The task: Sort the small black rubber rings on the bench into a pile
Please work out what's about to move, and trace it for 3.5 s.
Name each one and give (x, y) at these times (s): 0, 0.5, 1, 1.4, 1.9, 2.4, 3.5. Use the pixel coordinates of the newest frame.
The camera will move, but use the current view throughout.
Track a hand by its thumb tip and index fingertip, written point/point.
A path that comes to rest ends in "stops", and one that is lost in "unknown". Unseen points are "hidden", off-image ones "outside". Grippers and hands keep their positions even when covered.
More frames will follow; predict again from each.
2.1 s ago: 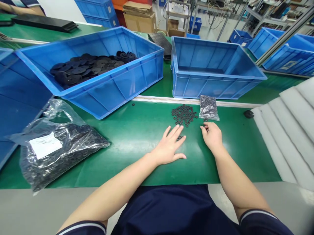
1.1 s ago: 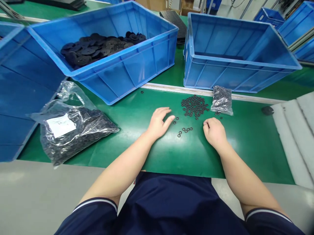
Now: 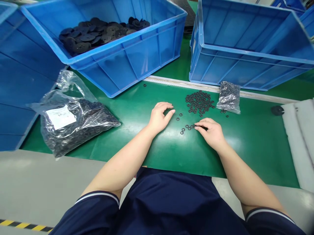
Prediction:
left hand: (174, 110)/(174, 110) (174, 111)/(174, 110) (175, 112)/(174, 110) (160, 100)/(153, 89) (157, 96)/(153, 87) (165, 105)/(164, 103) (169, 109)/(168, 100)
right hand: (196, 126)/(194, 126) (195, 130)/(192, 123) (228, 118)/(227, 116) (214, 121)/(211, 120) (196, 127)/(195, 127) (195, 133)/(190, 127) (192, 127)/(191, 128)

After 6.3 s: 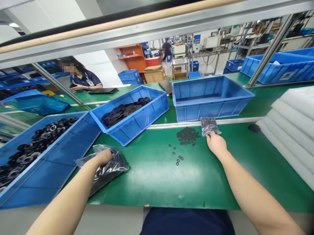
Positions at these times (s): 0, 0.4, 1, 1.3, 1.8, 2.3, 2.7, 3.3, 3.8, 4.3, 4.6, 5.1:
handful of black rubber rings: hidden hidden (102, 147) (121, 142) hidden hidden hidden hidden hidden (160, 146) stops
right hand: (208, 136)/(210, 137) (206, 142)/(206, 142) (199, 137)/(198, 136) (199, 140)/(198, 141) (196, 145)/(196, 146) (195, 146)/(195, 146) (196, 146)/(195, 147) (182, 158)/(181, 159) (184, 161)/(182, 160) (205, 150)/(207, 149) (215, 159)/(220, 156) (189, 152)/(187, 153)

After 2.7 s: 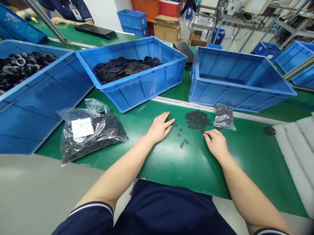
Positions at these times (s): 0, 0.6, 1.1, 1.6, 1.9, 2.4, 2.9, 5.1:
right hand: (206, 134)/(204, 134) (189, 143)/(187, 143) (189, 146)/(186, 144) (217, 142)/(218, 140) (223, 153)/(226, 150) (196, 138)/(194, 138) (195, 133)/(192, 131) (214, 136)/(216, 136)

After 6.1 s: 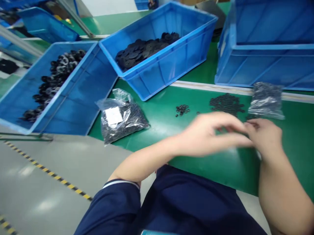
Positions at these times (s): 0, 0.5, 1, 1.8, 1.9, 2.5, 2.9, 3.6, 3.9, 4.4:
right hand: (247, 124)/(246, 124) (249, 125)/(245, 124) (248, 125)/(246, 125) (212, 132)/(207, 131) (212, 134)/(207, 130) (209, 121)/(206, 118) (215, 118)/(213, 115) (241, 124)/(241, 123) (241, 127)/(238, 127) (245, 123)/(241, 123)

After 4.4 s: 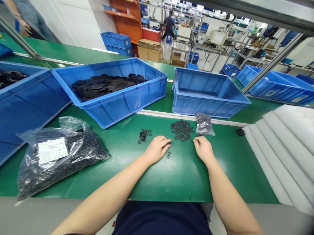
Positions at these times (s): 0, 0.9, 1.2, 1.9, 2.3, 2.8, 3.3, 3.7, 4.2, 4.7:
left hand: (170, 145)/(172, 142) (151, 134)/(152, 131) stops
right hand: (195, 141)/(193, 141) (172, 143)/(170, 144) (172, 145)/(170, 145) (199, 136)/(202, 135) (197, 139)/(195, 140) (173, 153)/(171, 153) (171, 155)/(168, 153) (173, 157)/(170, 156) (174, 157)/(170, 155) (177, 151)/(175, 151)

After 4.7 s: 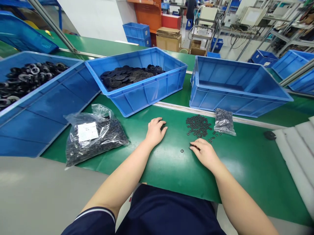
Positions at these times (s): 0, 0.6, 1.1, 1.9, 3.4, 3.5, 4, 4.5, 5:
handful of black rubber rings: (163, 126) (164, 127) (163, 126) (164, 126) (163, 125) (164, 124) (171, 131) (159, 130) (159, 130)
left hand: (166, 127)/(166, 124) (166, 128)/(166, 124) (166, 128)/(166, 124) (165, 127)/(165, 126) (167, 129)/(167, 125) (168, 129)/(167, 125) (172, 131)/(170, 132) (177, 135)/(176, 128) (168, 129)/(169, 130)
right hand: (192, 146)/(189, 145) (198, 137)/(195, 137) (197, 143)/(195, 140) (196, 143)/(194, 142) (182, 152)/(180, 154) (182, 153)/(180, 155) (200, 138)/(199, 139) (202, 144)/(200, 146) (198, 140)/(195, 142)

